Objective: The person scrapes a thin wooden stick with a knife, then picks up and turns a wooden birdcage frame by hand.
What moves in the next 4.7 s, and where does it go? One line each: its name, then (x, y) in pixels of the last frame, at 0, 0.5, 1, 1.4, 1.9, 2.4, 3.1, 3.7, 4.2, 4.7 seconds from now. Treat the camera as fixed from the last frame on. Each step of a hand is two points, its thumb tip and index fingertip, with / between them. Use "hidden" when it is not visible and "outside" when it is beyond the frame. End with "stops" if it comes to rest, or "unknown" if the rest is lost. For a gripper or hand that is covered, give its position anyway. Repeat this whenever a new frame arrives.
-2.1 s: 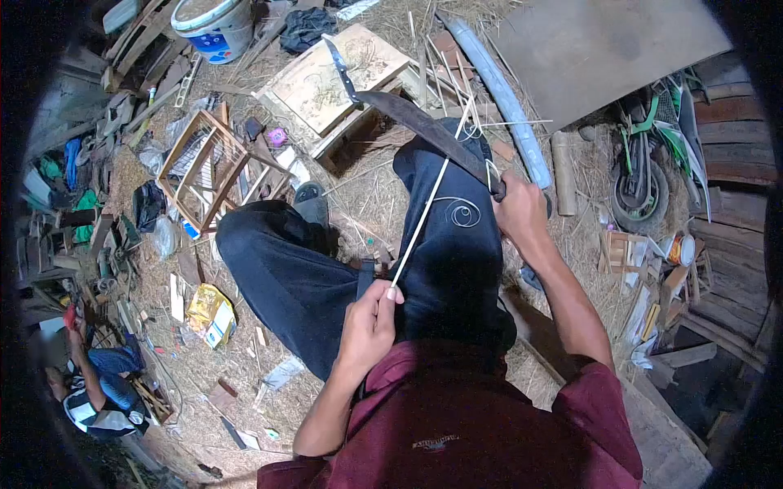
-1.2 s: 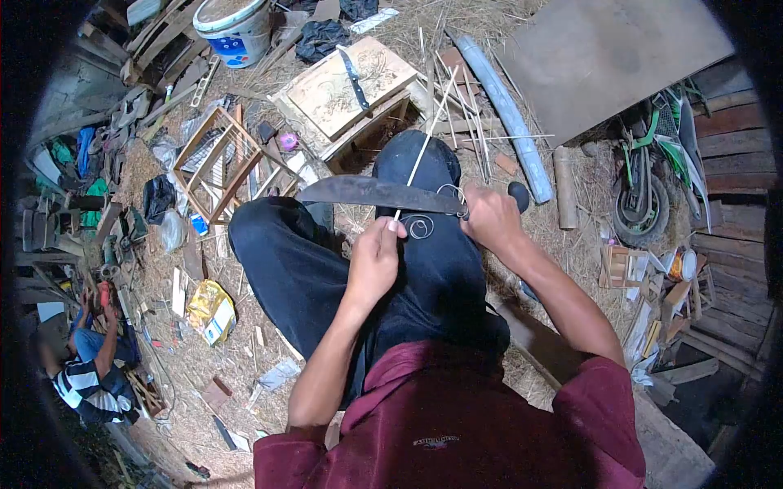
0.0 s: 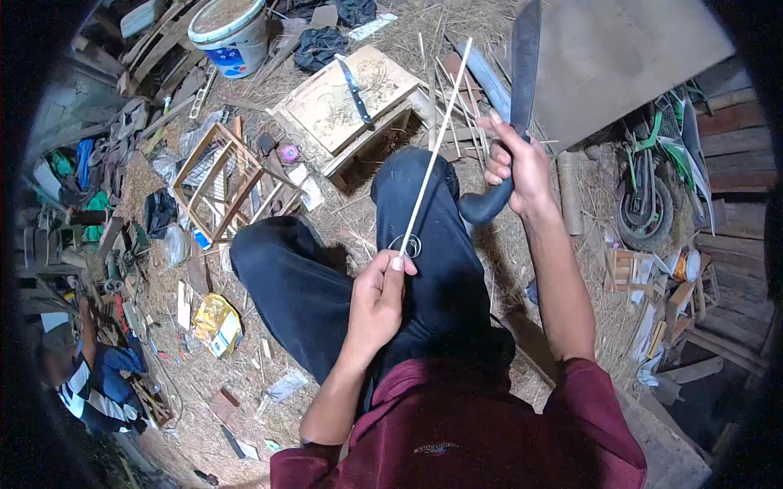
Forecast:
thin wooden stick: (436, 152) (442, 171) (423, 161) (430, 200) (428, 285) (439, 152) (436, 222) (442, 242) (406, 303) (448, 202)
machete with curved black handle: (520, 110) (466, 102) (412, 200) (433, 183) (483, 159) (427, 196) (451, 193) (469, 184) (480, 161) (450, 193)
left hand: (400, 260)/(412, 273) (412, 239)/(430, 250) (410, 216)/(415, 230) (406, 275)/(413, 286) (380, 371)/(387, 385) (419, 202)/(425, 218) (397, 306)/(400, 321) (399, 326)/(402, 340) (398, 316)/(403, 329) (448, 197)/(460, 215)
right hand: (494, 120)/(480, 124) (445, 126)/(452, 147) (461, 221)/(470, 204) (481, 212)/(488, 199) (505, 206)/(515, 203) (473, 224)/(485, 214) (498, 227)/(509, 210) (508, 228)/(519, 217) (514, 209)/(527, 199) (503, 227)/(511, 217)

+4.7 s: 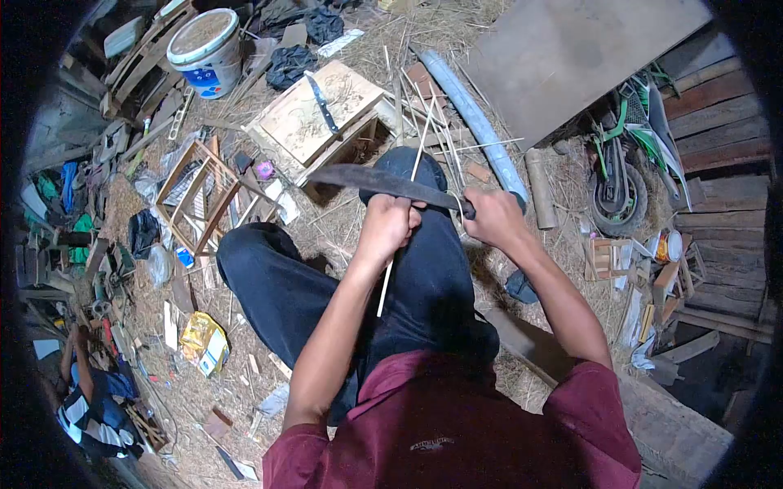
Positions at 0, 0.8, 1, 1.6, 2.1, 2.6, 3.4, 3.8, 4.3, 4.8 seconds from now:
thin wooden stick: (409, 196) (361, 284) (380, 247) (394, 222) (388, 250) (318, 268) (242, 171) (238, 164) (256, 164) (354, 174)
machete with curved black handle: (414, 191) (441, 165) (432, 173) (400, 214) (408, 217) (455, 145) (294, 116) (298, 129) stops
small black-handled knife: (322, 103) (322, 103) (322, 103) (322, 103) (322, 103) (322, 103) (322, 103) (319, 100) (343, 87) (430, 101)
left hand: (408, 191)/(422, 206) (353, 299)/(365, 319) (377, 245)/(391, 261) (392, 222)/(400, 241) (382, 265)/(388, 285) (315, 291)/(327, 308) (241, 173)/(250, 168) (239, 170)/(247, 166) (254, 169)/(266, 163) (355, 183)/(367, 178)
right hand: (466, 217)/(473, 206) (467, 204)/(477, 201) (464, 212)/(474, 207) (453, 221)/(458, 213) (459, 224)/(469, 213) (473, 185)/(484, 178) (295, 141)/(305, 127) (318, 114)/(331, 105) (332, 81)/(352, 81) (439, 119)/(435, 117)

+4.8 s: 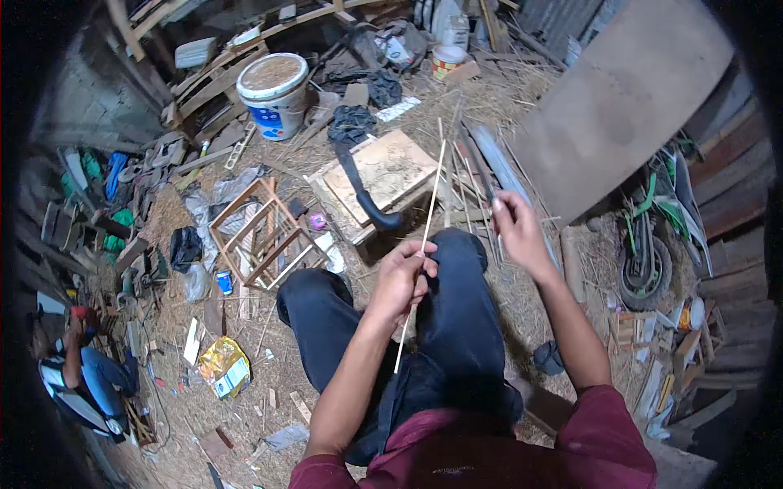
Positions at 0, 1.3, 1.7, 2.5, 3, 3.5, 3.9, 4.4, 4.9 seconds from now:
thin wooden stick: (423, 244) (417, 326) (445, 291) (434, 322) (436, 316) (436, 303) (427, 336) (430, 327) (427, 319)
small black-handled knife: (488, 186) (504, 242) (457, 273) (459, 258) (460, 259) (455, 264) (462, 257) (449, 228) (451, 211)
left hand: (423, 253)/(433, 250) (418, 324)/(428, 333) (445, 289)/(452, 302) (433, 325)/(435, 332) (438, 316)/(442, 330) (437, 303)/(439, 311) (426, 342)/(428, 353) (429, 333)/(431, 341) (432, 307)/(443, 318)
right hand: (495, 205)/(492, 201) (509, 248)/(506, 235) (479, 267)/(479, 273) (477, 255)/(480, 263) (478, 254)/(482, 265) (475, 254)/(482, 265) (483, 249)/(487, 261) (459, 237)/(462, 245) (441, 250)/(451, 260)

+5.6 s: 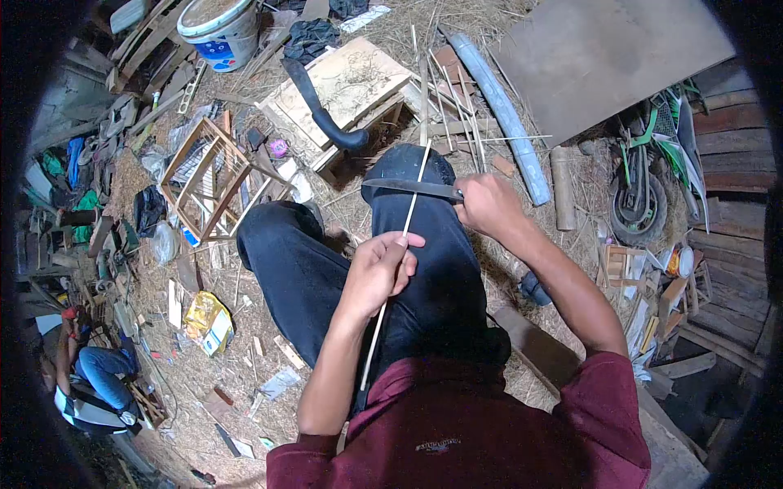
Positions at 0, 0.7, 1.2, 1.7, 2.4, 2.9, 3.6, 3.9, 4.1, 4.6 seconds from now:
thin wooden stick: (400, 257) (405, 243) (390, 279) (402, 260) (399, 239) (404, 245) (405, 250) (399, 267) (400, 289) (406, 250)
left hand: (405, 236)/(420, 243) (412, 207)/(426, 226) (390, 262)/(404, 282) (403, 244)/(407, 266) (406, 209)/(411, 237) (408, 217)/(410, 247) (407, 226)/(412, 254) (398, 251)/(405, 279) (400, 279)/(405, 307) (416, 212)/(418, 234)

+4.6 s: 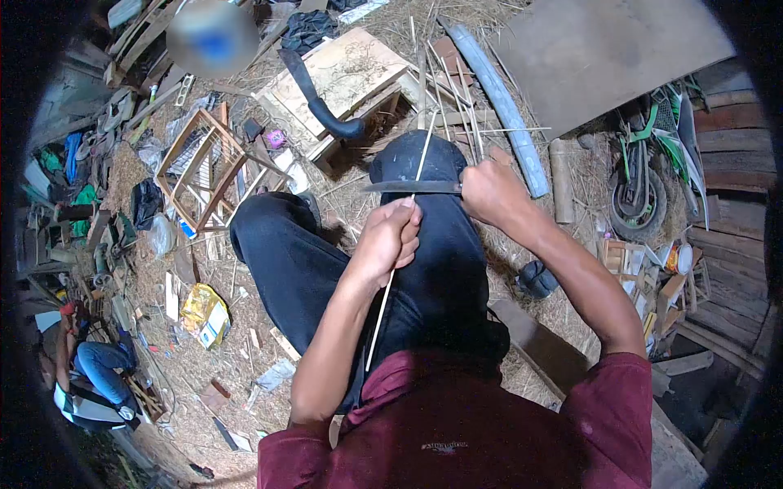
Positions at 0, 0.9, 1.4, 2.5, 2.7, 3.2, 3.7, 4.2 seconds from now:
thin wooden stick: (400, 238) (403, 228) (388, 278) (392, 240) (393, 254) (392, 279) (384, 266) (382, 264)
small black-handled knife: (438, 187) (443, 179) (438, 173) (444, 178) (444, 172) (454, 167) (450, 152) (415, 188)
left hand: (410, 200)/(412, 222) (411, 191)/(412, 215) (393, 260)/(403, 281) (413, 175)/(425, 192) (411, 196)/(422, 221) (406, 213)/(417, 220) (398, 195)/(408, 205) (398, 194)/(405, 207)
right hand: (470, 192)/(473, 190) (472, 188)/(475, 187) (469, 187)/(473, 185) (479, 188)/(480, 184) (478, 183)/(481, 181) (473, 183)/(477, 181) (464, 161)/(476, 185) (434, 176)/(448, 190)

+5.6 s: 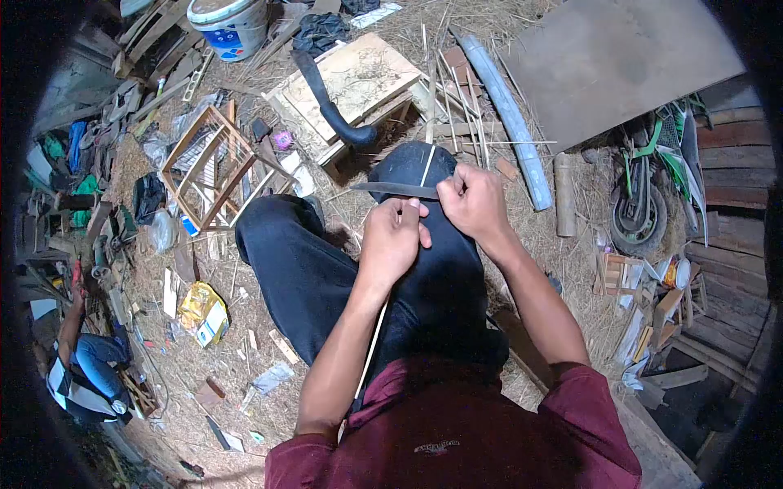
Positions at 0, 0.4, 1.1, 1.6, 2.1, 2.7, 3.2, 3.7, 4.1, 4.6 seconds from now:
small black-handled knife: (422, 192) (423, 184) (444, 156) (479, 137) (422, 194) (409, 207) (454, 171) (421, 180) (414, 196) (410, 207)
left hand: (415, 197)/(423, 215) (414, 205)/(424, 219) (408, 205)/(417, 220) (406, 201)/(417, 220) (409, 209)/(416, 226) (411, 209)/(417, 226) (408, 215)/(418, 236) (405, 204)/(416, 227) (403, 202)/(415, 220) (405, 207)/(417, 227)
right hand: (444, 183)/(458, 191) (446, 170)/(459, 176) (462, 146)/(472, 156) (484, 127)/(483, 156) (455, 220)/(419, 197) (447, 226)/(413, 209) (471, 189)/(454, 159) (464, 205)/(428, 183) (456, 213)/(423, 195) (449, 215)/(416, 200)

